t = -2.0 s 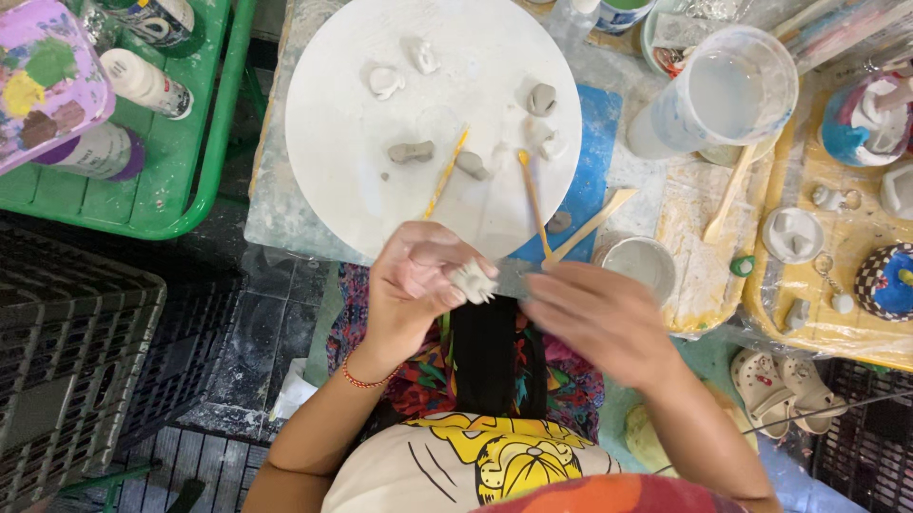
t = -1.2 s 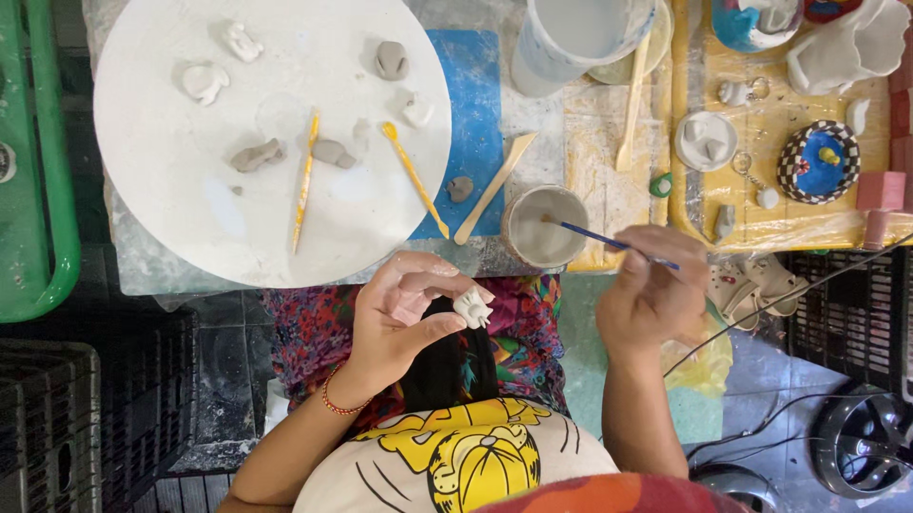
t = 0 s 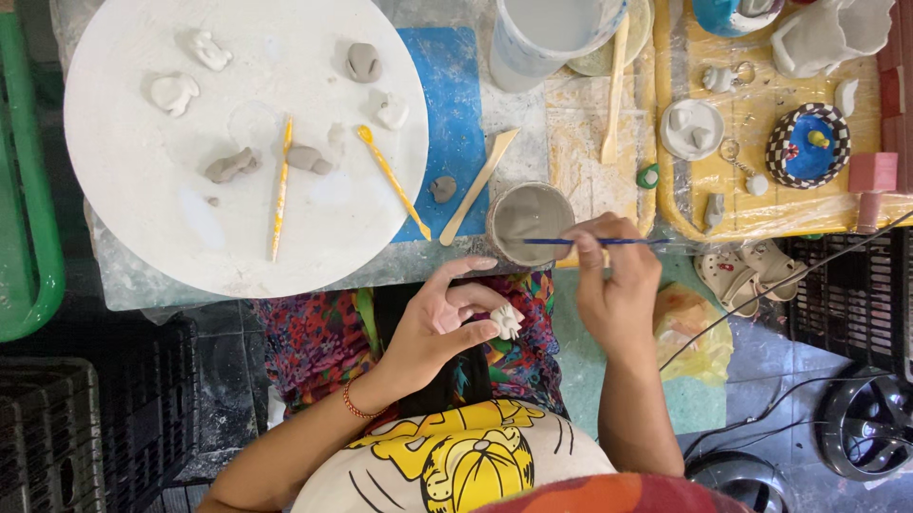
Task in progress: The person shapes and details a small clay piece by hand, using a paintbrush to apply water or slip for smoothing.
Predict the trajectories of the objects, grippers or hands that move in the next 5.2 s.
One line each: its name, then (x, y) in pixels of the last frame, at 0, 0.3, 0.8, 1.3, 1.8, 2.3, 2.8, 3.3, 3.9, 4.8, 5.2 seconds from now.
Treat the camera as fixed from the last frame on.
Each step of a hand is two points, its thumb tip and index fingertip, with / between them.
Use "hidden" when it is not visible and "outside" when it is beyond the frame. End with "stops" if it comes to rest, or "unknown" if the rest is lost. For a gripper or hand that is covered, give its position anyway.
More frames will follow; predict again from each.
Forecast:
small white clay figurine: (506, 321) (508, 311) (506, 309) (513, 308) (513, 312) (515, 317) (514, 317) (515, 318) (513, 317) (506, 348) (503, 349)
blue-handled paintbrush: (593, 241) (600, 236) (604, 239) (582, 247) (583, 243) (605, 229) (600, 247) (598, 252) (578, 245) (652, 321) (623, 306)
left hand: (494, 328)/(493, 265) (496, 318)/(491, 255) (493, 314)/(488, 253) (500, 314)/(477, 224) (502, 317)/(478, 226) (503, 321)/(480, 231) (502, 325)/(477, 229) (503, 323)/(476, 230) (501, 323)/(478, 230) (492, 360)/(505, 301) (491, 364)/(505, 304)
right hand: (581, 229)/(578, 232) (588, 225)/(586, 229) (588, 226)/(586, 228) (570, 232)/(570, 234) (577, 233)/(579, 241) (591, 221)/(589, 228) (586, 231)/(592, 234) (572, 232)/(582, 241) (566, 234)/(573, 235) (707, 310)/(667, 310) (672, 290)/(639, 294)

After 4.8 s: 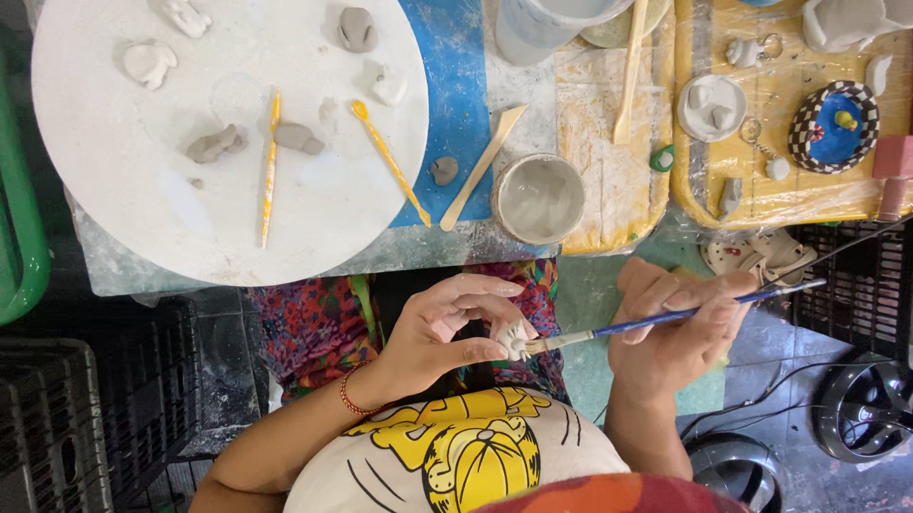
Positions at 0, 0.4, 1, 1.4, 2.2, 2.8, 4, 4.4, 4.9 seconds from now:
blue-handled paintbrush: (671, 316) (640, 300) (632, 288) (658, 315) (670, 326) (669, 329) (671, 323) (667, 309) (653, 248)
left hand: (499, 352)/(514, 291) (498, 357)/(514, 295) (498, 356)/(511, 292) (497, 354)/(509, 292) (495, 350)/(508, 291) (496, 350)/(508, 291) (498, 350)/(510, 290) (497, 350)/(508, 291) (492, 346)/(506, 314)
right hand: (732, 307)/(686, 305) (694, 285)/(657, 288) (676, 270)/(647, 274) (719, 311)/(670, 304) (723, 334)/(681, 316) (719, 334)/(684, 316) (721, 326)/(680, 312) (719, 306)/(677, 301) (699, 208)/(666, 240)

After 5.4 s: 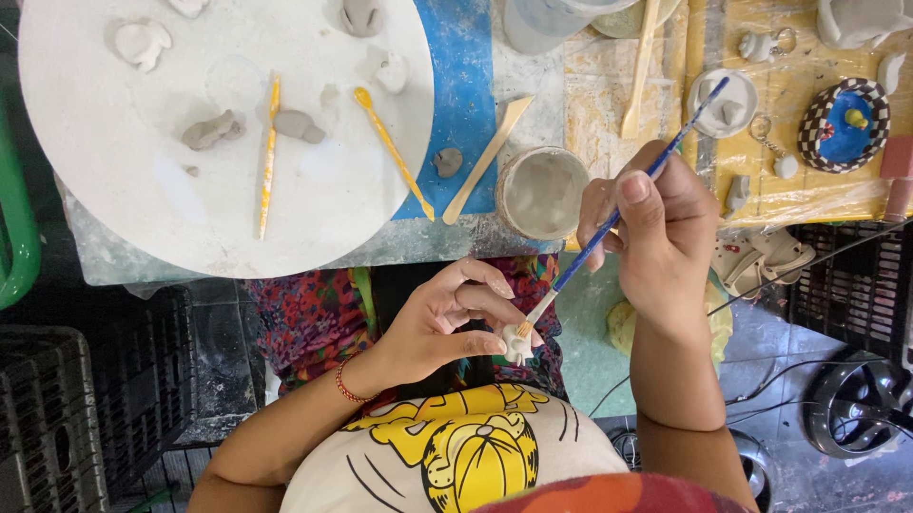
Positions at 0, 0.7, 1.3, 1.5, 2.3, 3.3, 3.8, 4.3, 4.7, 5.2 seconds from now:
small white clay figurine: (516, 343) (516, 343) (512, 328) (509, 323) (508, 322) (512, 322) (508, 316) (505, 307) (506, 308) (520, 321)
blue-handled paintbrush: (622, 209) (633, 200) (680, 281) (684, 305) (694, 301) (663, 270) (688, 290) (684, 296) (678, 342) (681, 231)
left hand: (498, 344)/(502, 291) (500, 347)/(502, 291) (494, 344)/(501, 282) (496, 344)/(496, 282) (497, 342)/(497, 285) (496, 341)/(501, 281) (491, 330)/(498, 274) (489, 320)/(496, 265) (489, 321)/(496, 268) (499, 327)/(509, 276)
right hand: (642, 174)/(624, 204) (664, 163)/(634, 205) (753, 260)/(700, 268) (743, 299)/(697, 291) (749, 308)/(700, 292) (710, 253)/(668, 262) (738, 283)/(712, 273) (718, 296)/(695, 287) (712, 346)/(701, 308) (687, 235)/(649, 242)

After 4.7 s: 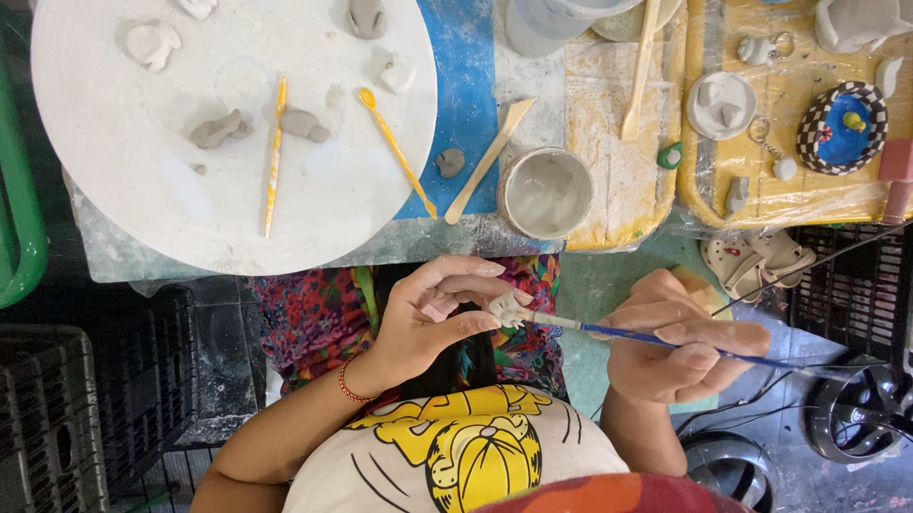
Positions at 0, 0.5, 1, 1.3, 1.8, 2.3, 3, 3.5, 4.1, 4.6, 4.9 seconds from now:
small white clay figurine: (506, 309) (520, 322) (528, 324) (529, 325) (528, 324) (529, 325) (508, 311) (503, 305) (502, 303) (502, 297) (500, 292)
blue-handled paintbrush: (676, 343) (679, 234) (644, 205) (643, 204) (652, 198) (630, 205) (681, 207) (663, 313) (657, 354) (635, 372) (646, 378)
left hand: (490, 321)/(496, 270) (499, 327)/(510, 277) (508, 329)/(522, 282) (510, 330)/(524, 285) (509, 330)/(526, 283) (508, 331)/(522, 282) (492, 322)/(508, 271) (486, 319)/(497, 260) (489, 323)/(490, 272) (488, 317)/(483, 264) (487, 316)/(476, 249)
right hand: (709, 346)/(698, 310) (685, 237)/(647, 244) (636, 215)/(611, 228) (630, 218)/(608, 229) (637, 207)/(614, 219) (622, 210)/(600, 232) (705, 190)/(677, 202) (679, 309)/(678, 302) (671, 341)/(684, 332) (627, 360)/(651, 336) (644, 364)/(655, 349)

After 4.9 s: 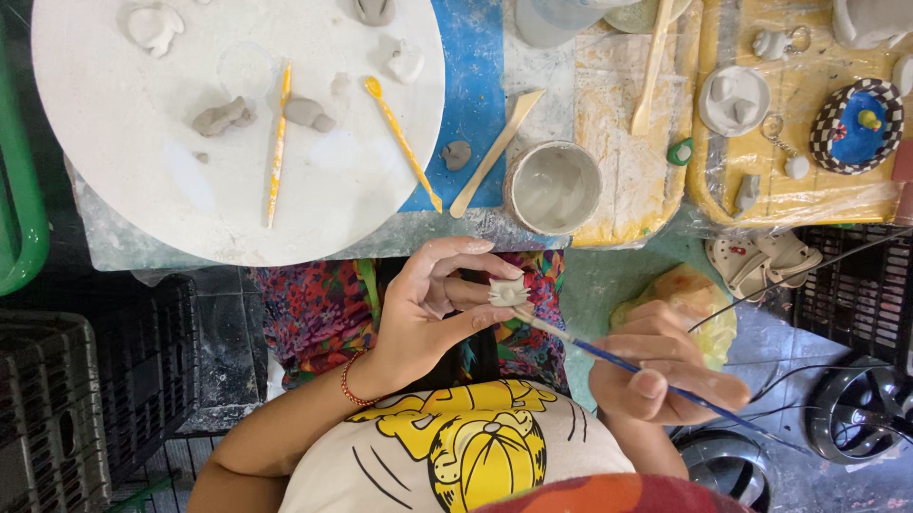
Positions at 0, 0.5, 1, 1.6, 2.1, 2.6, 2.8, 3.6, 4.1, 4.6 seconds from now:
blue-handled paintbrush: (656, 382) (668, 363) (678, 358) (666, 359) (643, 329) (638, 326) (639, 326) (639, 334) (642, 332) (646, 339)
left hand: (495, 315)/(485, 246) (495, 312)/(486, 249) (494, 310)/(481, 241) (492, 312)/(474, 242) (489, 314)/(472, 248) (491, 316)/(473, 254) (493, 317)/(471, 256) stops
right hand: (655, 368)/(666, 353) (667, 354)/(692, 339) (686, 351)/(716, 328) (674, 352)/(716, 322) (660, 323)/(668, 319) (654, 320)/(664, 312) (657, 322)/(666, 314) (664, 322)/(665, 325) (670, 315)/(673, 318) (669, 328)/(673, 325)

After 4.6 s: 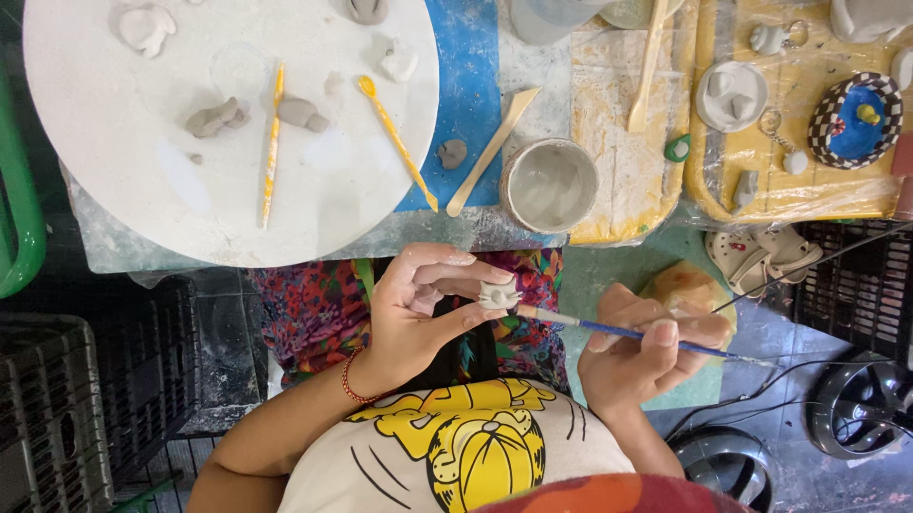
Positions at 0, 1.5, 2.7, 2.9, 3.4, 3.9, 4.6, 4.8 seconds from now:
small white clay figurine: (498, 295) (506, 306) (509, 311) (509, 311) (512, 312) (502, 289) (485, 271) (498, 278)
blue-handled paintbrush: (643, 336) (653, 306) (671, 334) (651, 342) (662, 351) (650, 358) (578, 379) (650, 361)
left hand: (484, 309)/(465, 260) (490, 326)/(477, 257) (496, 331)/(484, 265) (497, 331)/(483, 266) (499, 329)/(490, 271) (493, 309)/(468, 248) (484, 282)/(426, 247) (491, 302)/(445, 228)
right hand: (667, 325)/(671, 322) (694, 294)/(669, 301) (730, 415)/(640, 349) (708, 375)/(665, 343) (657, 354)/(662, 331) (649, 366)/(679, 344) (585, 400)/(610, 389) (656, 361)/(665, 336)

